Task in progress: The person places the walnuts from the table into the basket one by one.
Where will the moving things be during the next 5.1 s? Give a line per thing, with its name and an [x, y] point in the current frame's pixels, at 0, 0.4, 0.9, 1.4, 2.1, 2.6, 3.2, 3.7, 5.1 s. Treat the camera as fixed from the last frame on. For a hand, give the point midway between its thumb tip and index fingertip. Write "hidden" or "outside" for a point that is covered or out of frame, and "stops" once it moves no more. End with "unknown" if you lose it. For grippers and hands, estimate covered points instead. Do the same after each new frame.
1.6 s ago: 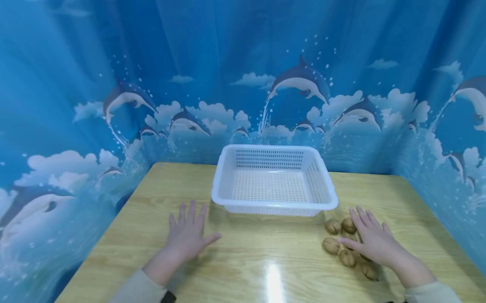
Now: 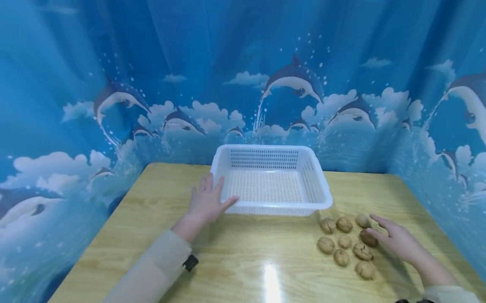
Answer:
dark brown walnut: [369, 237] [368, 236] [366, 234] [360, 219] [338, 200] [322, 190] [304, 182] [295, 175] [265, 158]
right hand: [369, 222] [367, 232] [363, 232] [356, 218] [335, 198] [320, 188] [303, 180] [293, 174] [263, 158]

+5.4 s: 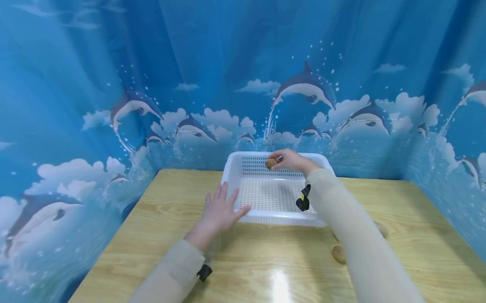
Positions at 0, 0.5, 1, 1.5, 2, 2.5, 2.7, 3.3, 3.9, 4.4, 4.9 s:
dark brown walnut: [272, 163] [258, 169] [252, 179] stops
small pale walnut: [382, 231] [382, 231] [382, 231] [382, 231] [382, 231] [382, 231] [382, 231] [382, 231] [378, 230] [377, 229] [377, 221]
right hand: [269, 164] [256, 171] [252, 173] [270, 164] [300, 169] [328, 179] [341, 184] [371, 206] [377, 224] [376, 226] [373, 219]

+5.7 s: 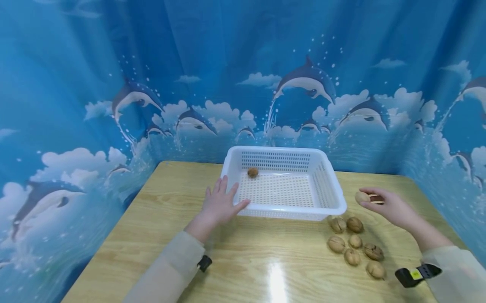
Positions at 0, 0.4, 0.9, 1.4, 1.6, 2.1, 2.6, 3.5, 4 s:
small pale walnut: [362, 198] [346, 188] [328, 180] [311, 171] [305, 167] [296, 162] [287, 158] [268, 170] [264, 176]
right hand: [359, 196] [344, 186] [325, 179] [308, 169] [302, 166] [292, 162] [284, 157] [266, 169] [262, 168]

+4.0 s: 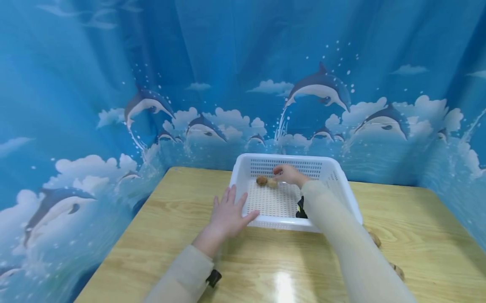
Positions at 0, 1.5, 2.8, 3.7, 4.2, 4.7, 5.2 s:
golden brown walnut: [371, 242] [371, 242] [371, 242] [371, 240] [375, 233] [375, 216] [361, 204]
right hand: [272, 176] [331, 184] [372, 230] [368, 236] [374, 229] [376, 211] [362, 198]

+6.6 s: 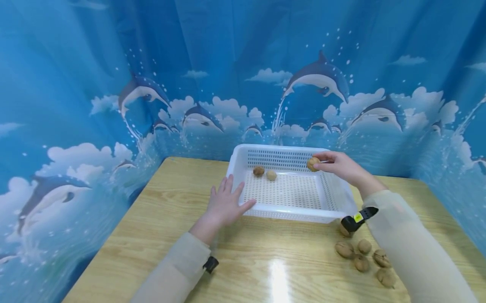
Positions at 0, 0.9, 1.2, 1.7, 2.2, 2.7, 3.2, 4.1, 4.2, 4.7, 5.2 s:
golden brown walnut: [314, 164] [298, 155] [295, 155] [292, 160] [287, 169] [282, 172] stops
right hand: [312, 160] [297, 152] [294, 152] [291, 157] [286, 168] [288, 163] [305, 153] [347, 174] [350, 177] [360, 197] [358, 218]

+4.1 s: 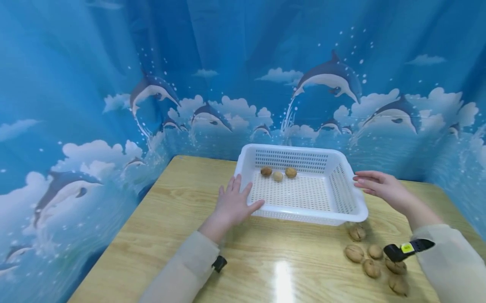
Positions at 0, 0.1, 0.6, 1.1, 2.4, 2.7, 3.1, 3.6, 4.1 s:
tan walnut: [357, 232] [357, 232] [357, 232] [357, 232] [375, 232] [379, 231] [386, 224] [387, 221] [383, 211]
right hand: [358, 176] [362, 180] [372, 201] [369, 222] [376, 229] [381, 229] [388, 223] [389, 219] [385, 209]

